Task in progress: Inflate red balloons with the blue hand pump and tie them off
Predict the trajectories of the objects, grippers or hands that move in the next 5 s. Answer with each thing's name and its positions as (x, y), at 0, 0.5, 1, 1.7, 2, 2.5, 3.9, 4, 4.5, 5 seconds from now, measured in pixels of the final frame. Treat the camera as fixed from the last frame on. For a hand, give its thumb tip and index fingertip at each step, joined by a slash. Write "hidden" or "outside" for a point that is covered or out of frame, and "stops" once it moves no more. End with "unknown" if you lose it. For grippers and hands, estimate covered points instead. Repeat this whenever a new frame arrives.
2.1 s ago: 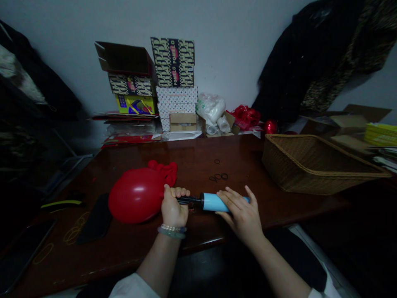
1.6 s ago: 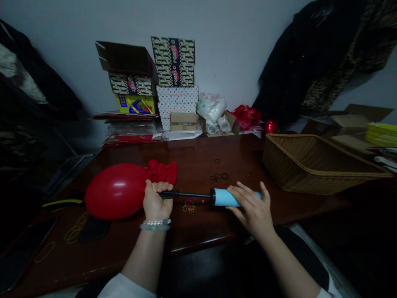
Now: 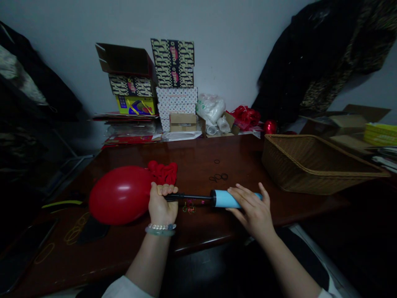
inflated red balloon: (121, 195) (140, 194) (115, 195) (138, 193) (132, 196) (115, 197) (115, 198) (114, 198) (131, 195) (129, 194)
blue hand pump: (221, 199) (213, 204) (214, 200) (211, 205) (211, 203) (222, 198) (219, 199) (220, 199) (213, 204) (211, 202)
left hand: (155, 182)/(158, 196) (175, 185)/(179, 200) (153, 180)/(159, 194) (171, 185)/(177, 199) (168, 184)/(173, 198) (151, 184)/(154, 194) (152, 183)/(156, 194) (150, 183)/(154, 194) (167, 184)/(172, 198) (163, 180)/(168, 195)
right hand: (230, 206)/(228, 191) (219, 211)/(218, 196) (221, 208)/(221, 192) (216, 212)/(216, 197) (217, 211)/(216, 195) (231, 206)/(229, 190) (227, 207)/(226, 191) (228, 206)/(227, 191) (219, 210)/(219, 195) (217, 210)/(217, 193)

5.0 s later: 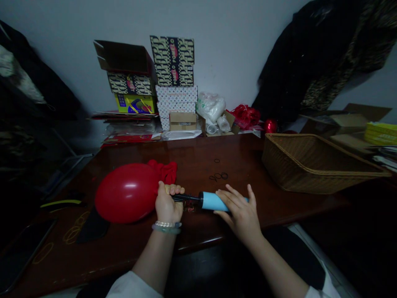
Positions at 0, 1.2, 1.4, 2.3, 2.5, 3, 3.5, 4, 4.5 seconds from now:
inflated red balloon: (127, 193) (135, 193) (121, 195) (135, 192) (127, 194) (109, 194) (128, 192) (126, 193) (112, 195)
blue hand pump: (210, 201) (212, 203) (215, 200) (212, 203) (212, 200) (220, 197) (212, 202) (214, 201) (224, 198)
left hand: (162, 180)/(167, 194) (173, 183)/(177, 198) (159, 180)/(163, 194) (172, 184)/(178, 198) (163, 182)/(170, 195) (148, 181)/(151, 193) (167, 183)/(172, 197) (164, 182)/(170, 196) (154, 183)/(159, 194)
right hand: (216, 210)/(216, 193) (217, 211)/(217, 194) (222, 209)/(223, 192) (217, 211)/(217, 194) (219, 209)/(218, 192) (229, 205)/(228, 190) (219, 210)/(218, 193) (221, 209)/(220, 193) (232, 205)/(231, 190)

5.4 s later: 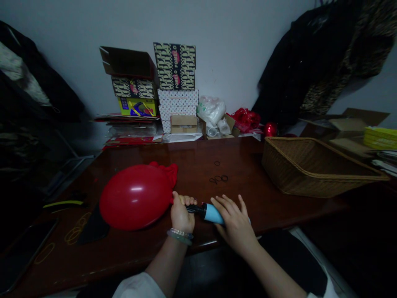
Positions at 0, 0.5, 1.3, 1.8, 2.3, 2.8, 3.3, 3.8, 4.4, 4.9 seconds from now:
inflated red balloon: (136, 197) (127, 194) (136, 196) (139, 196) (160, 182) (153, 172) (173, 172) (195, 178) (208, 176) (220, 172)
blue hand pump: (213, 214) (218, 208) (217, 209) (217, 214) (229, 211) (269, 198) (253, 192) (261, 177) stops
left hand: (175, 190)/(182, 204) (167, 187)/(172, 199) (175, 191)/(182, 204) (179, 191)/(186, 205) (191, 192)/(195, 197) (176, 184)/(174, 200) (186, 185)/(179, 206) (203, 199)/(193, 224) (195, 191)/(193, 213) (192, 195)/(189, 206)
right hand: (216, 220)/(211, 200) (215, 214)/(216, 199) (214, 214)/(213, 201) (206, 220)/(206, 200) (214, 210)/(216, 206) (251, 188)/(253, 186) (240, 189)/(241, 187) (205, 210)/(193, 188) (209, 198)/(197, 181) (268, 152)/(259, 137)

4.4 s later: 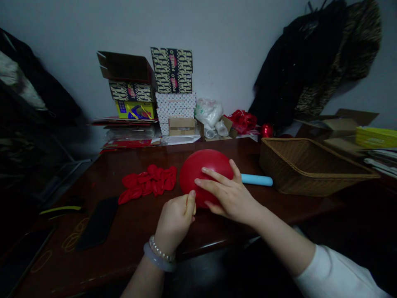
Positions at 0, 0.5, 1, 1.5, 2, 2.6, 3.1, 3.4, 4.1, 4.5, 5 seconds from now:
inflated red balloon: (207, 178) (219, 174) (222, 188) (210, 173) (217, 177) (215, 179) (192, 163) (203, 171) (198, 162) (177, 160) (184, 163)
small pink rubber band: (202, 205) (202, 205) (202, 205) (202, 205) (202, 205) (202, 205) (202, 205) (200, 205) (198, 206) (197, 206) (192, 199)
left hand: (194, 194)/(193, 215) (192, 197)/(190, 209) (190, 195)/(189, 210) (173, 185)/(173, 198) (186, 193)/(186, 196) (175, 181)/(179, 195) (167, 180)/(170, 188) (177, 187)/(176, 190) (166, 181)/(170, 190) (164, 183)/(171, 190) (177, 187)/(184, 192)
right hand: (208, 200)/(197, 183) (264, 154)/(255, 140) (255, 187)/(243, 158) (227, 204)/(247, 172) (249, 178)/(234, 164) (246, 199)/(246, 160) (231, 187)/(235, 159) (231, 175)/(229, 161) (225, 193)/(227, 161) (201, 204)/(200, 204) (192, 197)/(193, 201)

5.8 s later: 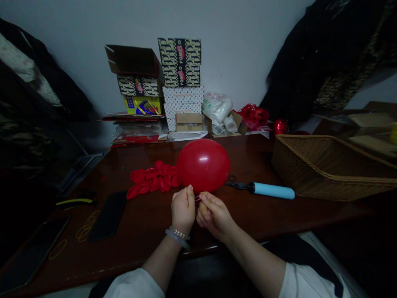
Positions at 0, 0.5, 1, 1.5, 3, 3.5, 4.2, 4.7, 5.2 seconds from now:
inflated red balloon: (203, 166) (218, 173) (215, 171) (220, 168) (220, 194) (228, 195) (229, 195) (231, 196) (233, 195)
small pink rubber band: (197, 198) (194, 191) (195, 193) (202, 196) (205, 189) hidden hidden hidden (206, 201)
left hand: (190, 187)/(193, 200) (192, 187)/(194, 199) (200, 191)/(205, 198) (202, 197)/(204, 206) (200, 195)/(206, 193) (203, 201)/(208, 201) (207, 206)/(211, 207) (206, 203)/(212, 204) (201, 207)/(202, 209)
right hand: (204, 195)/(201, 200) (202, 200)/(194, 194) (202, 198)/(196, 192) (198, 204)/(198, 192) (209, 193)/(205, 194) (210, 198)/(209, 200) (210, 202)/(207, 204) (211, 199)/(209, 203) (216, 196)/(213, 199)

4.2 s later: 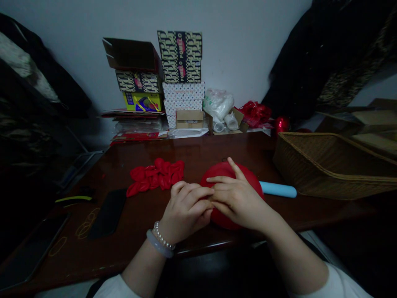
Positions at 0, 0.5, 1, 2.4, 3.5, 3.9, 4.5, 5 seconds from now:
inflated red balloon: (231, 195) (233, 196) (235, 194) (212, 214) (208, 193) (211, 199) (214, 204) (216, 204)
small pink rubber band: hidden hidden (207, 202) (201, 181) hidden hidden hidden hidden
left hand: (208, 206)/(212, 207) (208, 202)/(214, 204) (202, 207)/(203, 208) (198, 181)/(199, 169) (201, 180)/(207, 174) (207, 187)/(211, 186) (211, 193)/(214, 194) (216, 199)/(219, 200)
right hand: (211, 202)/(208, 204) (212, 199)/(210, 203) (218, 196)/(215, 198) (209, 193)/(205, 193) (208, 181)/(207, 181) (216, 179)/(207, 179) (215, 188)/(216, 190) (229, 204)/(227, 197)

